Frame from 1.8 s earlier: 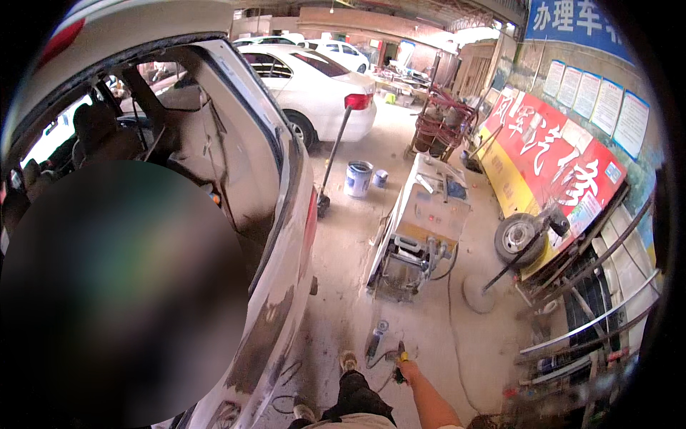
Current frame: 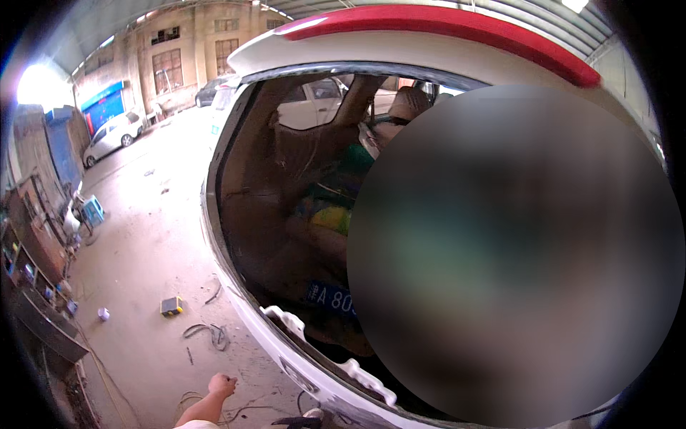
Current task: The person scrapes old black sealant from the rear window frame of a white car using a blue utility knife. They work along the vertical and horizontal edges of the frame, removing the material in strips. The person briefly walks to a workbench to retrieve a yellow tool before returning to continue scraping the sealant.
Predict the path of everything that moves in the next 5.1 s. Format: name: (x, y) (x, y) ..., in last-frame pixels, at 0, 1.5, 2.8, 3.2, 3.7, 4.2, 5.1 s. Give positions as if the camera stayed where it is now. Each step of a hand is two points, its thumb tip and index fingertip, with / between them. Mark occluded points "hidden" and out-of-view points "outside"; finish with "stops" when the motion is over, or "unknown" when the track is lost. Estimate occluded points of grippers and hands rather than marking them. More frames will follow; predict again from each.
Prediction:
left hand: (235, 382)/(231, 387) (320, 217)/(326, 199) (371, 199)/(372, 197) (381, 195)/(381, 188) (400, 328)/(425, 324) (417, 296)/(444, 292) (416, 102)/(423, 90)
right hand: outside (407, 406)/(428, 393) (396, 406)/(423, 400) (404, 405)/(420, 396) (422, 387)/(414, 375) (472, 383)/(479, 373) (469, 390)/(476, 385)

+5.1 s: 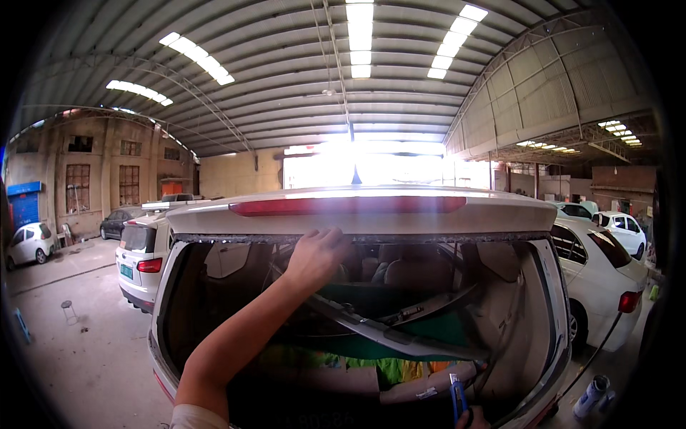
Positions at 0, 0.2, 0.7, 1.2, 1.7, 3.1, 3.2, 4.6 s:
left hand: (343, 254)/(347, 244) (344, 255)/(346, 248) (345, 251)/(346, 247) (341, 249)/(343, 246) (348, 250)/(349, 246) (386, 253)/(386, 248) stops

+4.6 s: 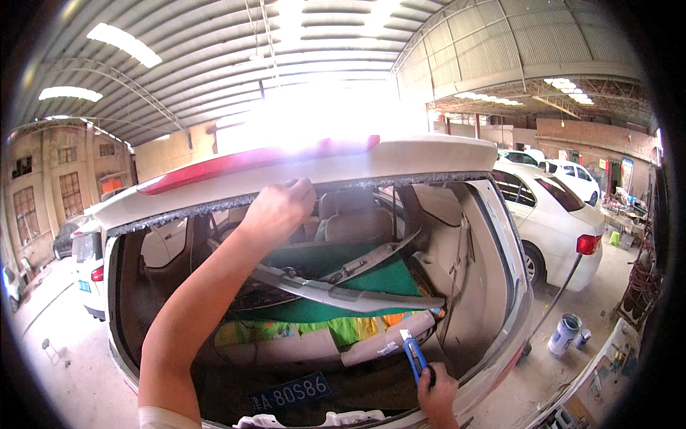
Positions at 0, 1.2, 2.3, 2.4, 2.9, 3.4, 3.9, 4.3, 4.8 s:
blue utility knife: (416, 358) (412, 362) (523, 352) (533, 352) (546, 357) (546, 330) (537, 330) (531, 333) (535, 324)
left hand: (302, 207)/(302, 201) (295, 204)/(295, 197) (479, 372)/(478, 364) (481, 367)/(479, 360) (513, 267)/(522, 251) (519, 269)/(519, 248) (516, 270)/(518, 249) (521, 285)/(519, 258) (531, 342)/(530, 325)
right hand: (427, 372)/(430, 369) (426, 372)/(426, 368) (523, 360)/(517, 368) (536, 358)/(529, 362) (548, 362)/(542, 368) (549, 336)/(544, 340) (540, 334)/(538, 339) (537, 336)/(531, 340) (539, 328)/(537, 338)

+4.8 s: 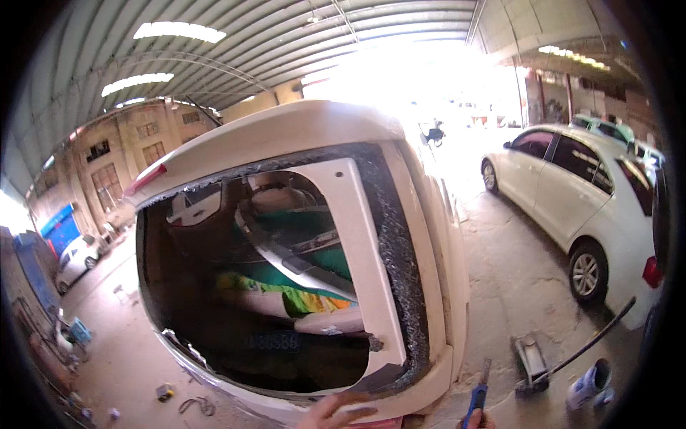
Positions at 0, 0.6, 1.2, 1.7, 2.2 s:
blue utility knife: (477, 400) (381, 351) (381, 369) (396, 410) outside
left hand: outside/(372, 410) (370, 422)/(363, 380) outside/(373, 400) outside outside
right hand: (476, 410)/(465, 420) (358, 392)/(391, 355) (365, 402)/(389, 370) (374, 427)/(405, 407) outside

